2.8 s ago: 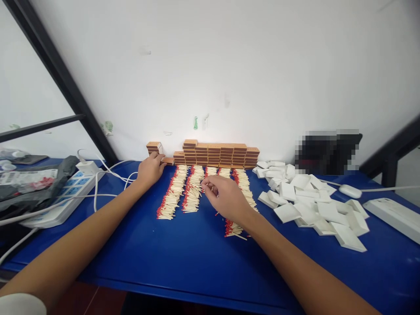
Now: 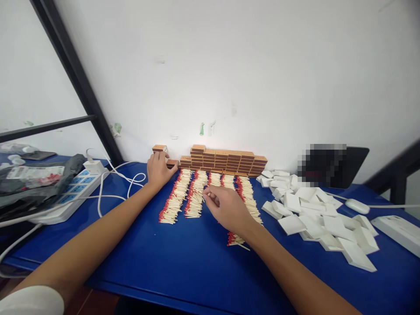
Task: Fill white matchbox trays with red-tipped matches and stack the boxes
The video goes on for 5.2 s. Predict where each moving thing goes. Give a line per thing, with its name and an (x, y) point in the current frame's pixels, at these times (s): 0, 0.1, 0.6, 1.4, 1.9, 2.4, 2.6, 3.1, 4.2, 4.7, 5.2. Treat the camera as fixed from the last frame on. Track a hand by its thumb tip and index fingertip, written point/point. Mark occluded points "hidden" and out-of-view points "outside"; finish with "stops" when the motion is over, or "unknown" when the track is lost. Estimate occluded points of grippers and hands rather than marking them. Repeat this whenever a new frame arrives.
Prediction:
white matchbox tray: hidden hidden hidden hidden hidden hidden hidden (272, 177) (197, 180) (198, 182) (198, 184)
left hand: (176, 163)/(168, 157) (175, 161)/(160, 151) (177, 164)/(146, 148) (177, 165)/(149, 148) (183, 163)/(179, 147) (177, 157)/(179, 153) (181, 175)/(183, 174) (190, 188)/(193, 185) (194, 187)/(189, 180) (195, 190)/(191, 181) (195, 190)/(192, 182)
right hand: (208, 197)/(207, 203) (208, 197)/(207, 202) (207, 196)/(205, 203) (207, 198)/(206, 204) (209, 196)/(207, 202) (254, 168)/(251, 169) (269, 174)/(271, 176) (267, 176)/(269, 179) (215, 196)/(215, 195) (216, 193)/(218, 194) (216, 193)/(218, 197)

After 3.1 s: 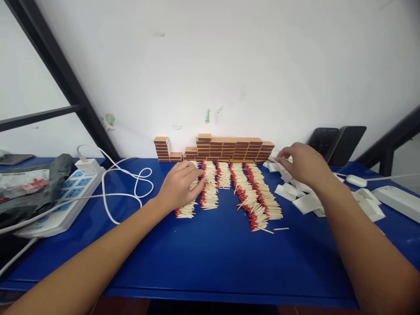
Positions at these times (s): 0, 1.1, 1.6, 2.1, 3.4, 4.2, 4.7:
white matchbox tray: (281, 161) (210, 170) (211, 172) (212, 174) (212, 178) (218, 185) (217, 184)
small bunch of red-tipped matches: hidden hidden hidden hidden (233, 179) (220, 184) (219, 185)
left hand: (204, 179)/(206, 176) (208, 177)/(201, 170) (210, 180)/(204, 172) (209, 181)/(204, 173) (211, 186)/(206, 177) (218, 195)/(215, 183) (216, 192)/(212, 179)
right hand: (275, 160)/(277, 163) (228, 185)/(227, 184) (228, 182)/(230, 183) (227, 182)/(230, 185) (231, 176)/(234, 182) (224, 186)/(224, 192) (226, 181)/(225, 185)

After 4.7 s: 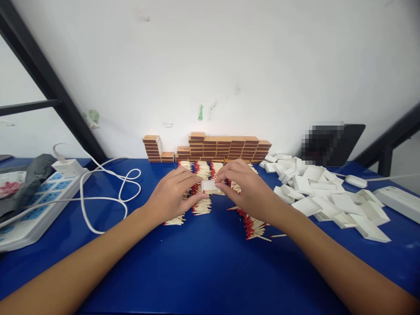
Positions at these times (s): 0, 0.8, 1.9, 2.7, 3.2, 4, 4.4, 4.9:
white matchbox tray: (210, 186) (203, 175) (212, 190) (213, 189) (213, 189) (211, 185) (210, 184) (216, 190)
small bunch of red-tipped matches: (211, 187) (203, 176) (212, 192) (214, 191) (214, 190) (212, 186) (211, 184) (216, 192)
left hand: (208, 195)/(204, 181) (202, 185)/(196, 174) (211, 201)/(208, 186) (212, 200)/(209, 185) (212, 201)/(209, 184) (208, 191)/(202, 184) (209, 193)/(203, 184) (213, 204)/(209, 185)
right hand: (220, 183)/(218, 187) (224, 187)/(228, 193) (216, 188)/(218, 193) (217, 187)/(219, 193) (221, 183)/(221, 189) (224, 178)/(225, 182) stops

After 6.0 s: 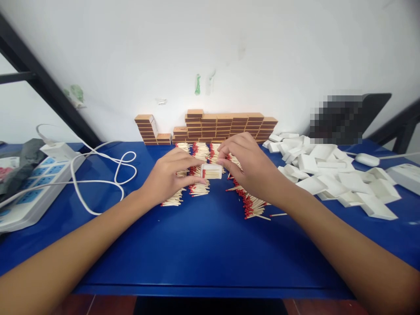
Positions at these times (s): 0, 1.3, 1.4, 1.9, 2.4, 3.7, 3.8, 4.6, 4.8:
white matchbox tray: (212, 171) (196, 151) (196, 151) (196, 152) (199, 159) (209, 171) (208, 170) (199, 158) (199, 158)
small bunch of red-tipped matches: (212, 173) (197, 153) (197, 153) (197, 154) (199, 160) hidden hidden hidden hidden
left hand: (207, 186)/(207, 166) (196, 160)/(187, 150) (196, 160)/(188, 151) (196, 162)/(189, 151) (199, 170)/(193, 155) (208, 182)/(203, 168) (206, 179)/(200, 167) (201, 166)/(191, 159) (200, 167)/(191, 159)
right hand: (220, 159)/(222, 164) (213, 171)/(216, 176) (212, 171)/(214, 177) (213, 173)/(215, 178) (220, 160)/(222, 167) (215, 163)/(214, 167) (219, 158)/(218, 162) (219, 171)/(223, 176) (221, 170)/(224, 175)

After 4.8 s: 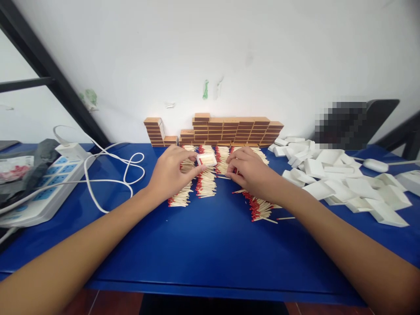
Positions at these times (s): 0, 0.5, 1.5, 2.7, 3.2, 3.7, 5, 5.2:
white matchbox tray: (207, 159) (207, 162) (214, 169) (216, 171) (215, 169) (215, 171) (209, 162) (209, 161)
left hand: (208, 168)/(198, 160) (208, 169)/(200, 160) (214, 178)/(208, 167) (216, 181)/(209, 167) (215, 181)/(209, 168) (215, 182)/(210, 168) (208, 171)/(200, 161) (208, 171)/(201, 161)

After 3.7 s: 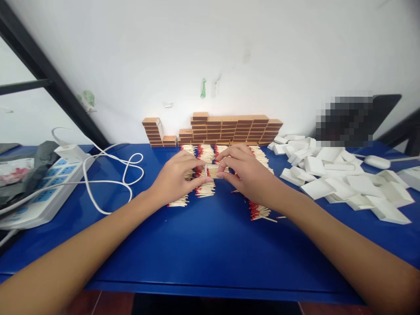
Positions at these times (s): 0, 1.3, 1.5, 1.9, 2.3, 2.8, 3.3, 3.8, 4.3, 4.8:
white matchbox tray: (214, 171) (207, 161) (207, 161) (208, 162) (208, 162) (208, 162) (208, 163) (209, 163) (209, 164) (216, 171)
left hand: (214, 181)/(209, 167) (207, 170)/(199, 160) (207, 170)/(199, 160) (206, 171)/(200, 161) (207, 170)/(200, 161) (207, 171)/(200, 160) (208, 172)/(200, 162) (209, 172)/(201, 161) (209, 173)/(202, 163) (216, 183)/(210, 168)
right hand: (219, 171)/(220, 176) (227, 169)/(231, 176) (227, 173)/(231, 179) (223, 177)/(225, 182) (225, 173)/(227, 178) (219, 181)/(222, 182) (223, 177)/(227, 182) (221, 184)/(225, 187) (224, 172)/(230, 178) (220, 167)/(221, 172)

